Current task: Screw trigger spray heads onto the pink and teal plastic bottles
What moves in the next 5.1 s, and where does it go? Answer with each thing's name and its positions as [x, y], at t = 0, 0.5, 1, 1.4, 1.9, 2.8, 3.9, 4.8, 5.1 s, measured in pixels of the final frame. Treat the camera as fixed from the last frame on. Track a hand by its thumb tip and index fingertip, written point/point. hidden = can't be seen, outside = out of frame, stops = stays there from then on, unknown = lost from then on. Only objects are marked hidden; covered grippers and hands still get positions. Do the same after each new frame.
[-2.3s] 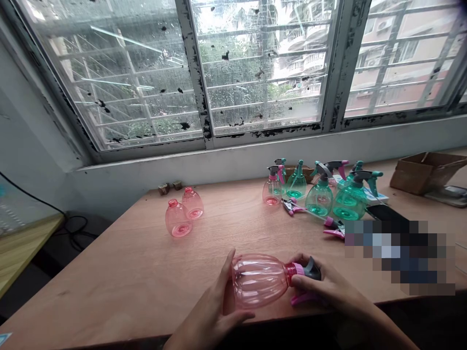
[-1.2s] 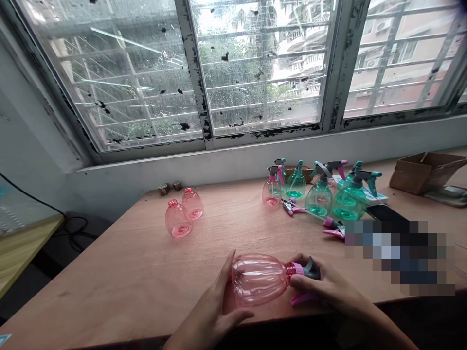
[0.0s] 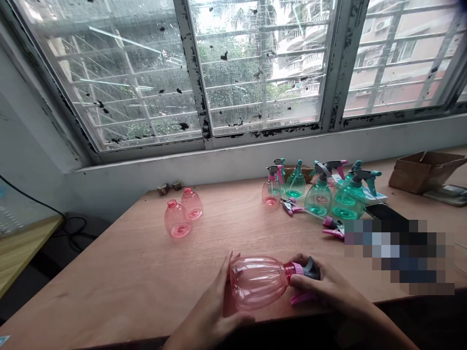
left hand: [252, 319]/[231, 250] [251, 319]/[231, 251] [248, 312]/[232, 252] [250, 315]/[232, 252] [253, 326]/[233, 252] [244, 310]/[231, 252] [253, 326]/[234, 253] [250, 315]/[233, 251] [251, 317]/[233, 252]

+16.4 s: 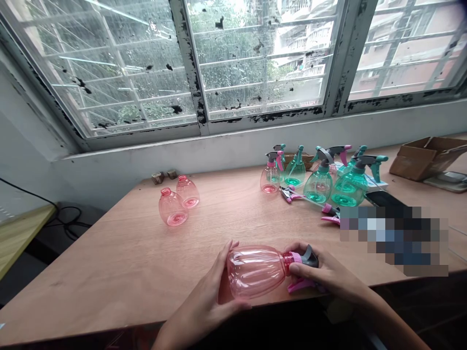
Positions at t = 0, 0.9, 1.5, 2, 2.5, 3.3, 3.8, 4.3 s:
left hand: [247, 303]/[232, 241] [244, 301]/[230, 241] [241, 294]/[230, 242] [243, 298]/[232, 242] stops

